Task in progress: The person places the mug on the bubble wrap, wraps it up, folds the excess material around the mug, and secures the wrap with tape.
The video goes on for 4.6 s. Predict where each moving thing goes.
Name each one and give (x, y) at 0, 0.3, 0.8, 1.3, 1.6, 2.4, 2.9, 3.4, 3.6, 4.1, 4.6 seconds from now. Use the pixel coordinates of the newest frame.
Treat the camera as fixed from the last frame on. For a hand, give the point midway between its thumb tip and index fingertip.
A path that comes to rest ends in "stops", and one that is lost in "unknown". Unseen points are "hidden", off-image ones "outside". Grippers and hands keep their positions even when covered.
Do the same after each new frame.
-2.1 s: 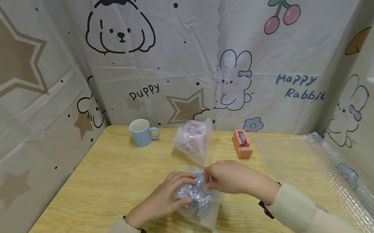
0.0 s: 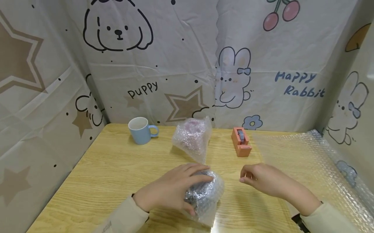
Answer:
left hand: (201, 193) (202, 193) (204, 192) (199, 190) (199, 189) (195, 186) (189, 189) (189, 190) unknown
right hand: (234, 179) (233, 182) (233, 179) (234, 181) (233, 182) (238, 167) (243, 145) (240, 147) (240, 144) (239, 142) (241, 147)

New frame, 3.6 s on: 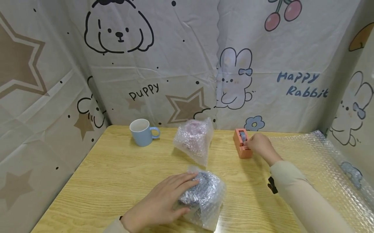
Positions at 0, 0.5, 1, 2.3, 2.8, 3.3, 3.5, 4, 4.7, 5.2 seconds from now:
strip of clear tape: hidden hidden (247, 148) (246, 154) (234, 162) (206, 195) hidden hidden hidden hidden
right hand: (242, 145) (241, 143) (243, 149) (239, 156) (229, 164) (201, 196) (197, 201) (193, 202) (200, 197) (204, 199)

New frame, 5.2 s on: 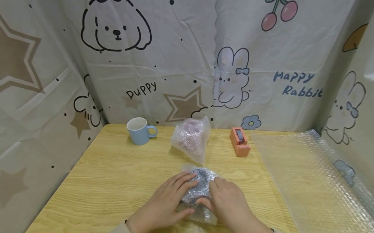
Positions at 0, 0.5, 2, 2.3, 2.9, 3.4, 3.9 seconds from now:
dark mug wrapped in bubble wrap: (198, 194) (201, 194) (139, 169) (120, 160) (106, 149) (106, 146) (106, 146)
left hand: (193, 193) (200, 187) (139, 155) (120, 147) (105, 136) (104, 133) (105, 126)
right hand: (201, 196) (214, 202) (220, 208) (221, 209) (219, 209) (216, 210) (215, 209)

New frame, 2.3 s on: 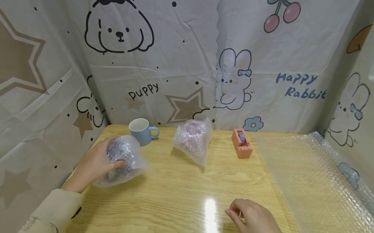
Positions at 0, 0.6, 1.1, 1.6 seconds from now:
dark mug wrapped in bubble wrap: (122, 161) (108, 150) (108, 146) (108, 147)
left hand: (122, 148) (107, 136) (107, 134) (108, 127)

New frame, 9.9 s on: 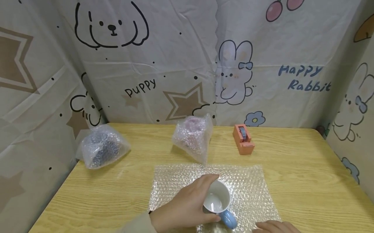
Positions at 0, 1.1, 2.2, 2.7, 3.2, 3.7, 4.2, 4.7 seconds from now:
clear bubble wrap sheet: hidden (215, 204) (215, 204) (215, 204) (213, 204) (205, 204) (198, 204) (197, 204)
left hand: (214, 193) (189, 193) unknown

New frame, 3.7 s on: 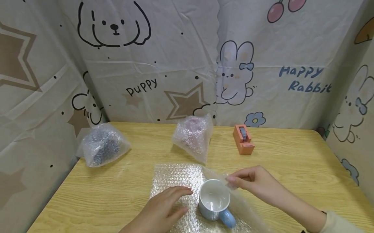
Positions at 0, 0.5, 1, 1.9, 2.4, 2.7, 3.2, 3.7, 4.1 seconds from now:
clear bubble wrap sheet: (205, 203) (198, 203) (197, 203) (194, 204) (194, 203) (195, 203) (197, 204) (200, 206) (203, 211)
left hand: (186, 196) (184, 197) (172, 189) (158, 163) (162, 167) (166, 170) (178, 173) (189, 176) (201, 184)
right hand: (222, 178) (216, 201) (216, 205) stops

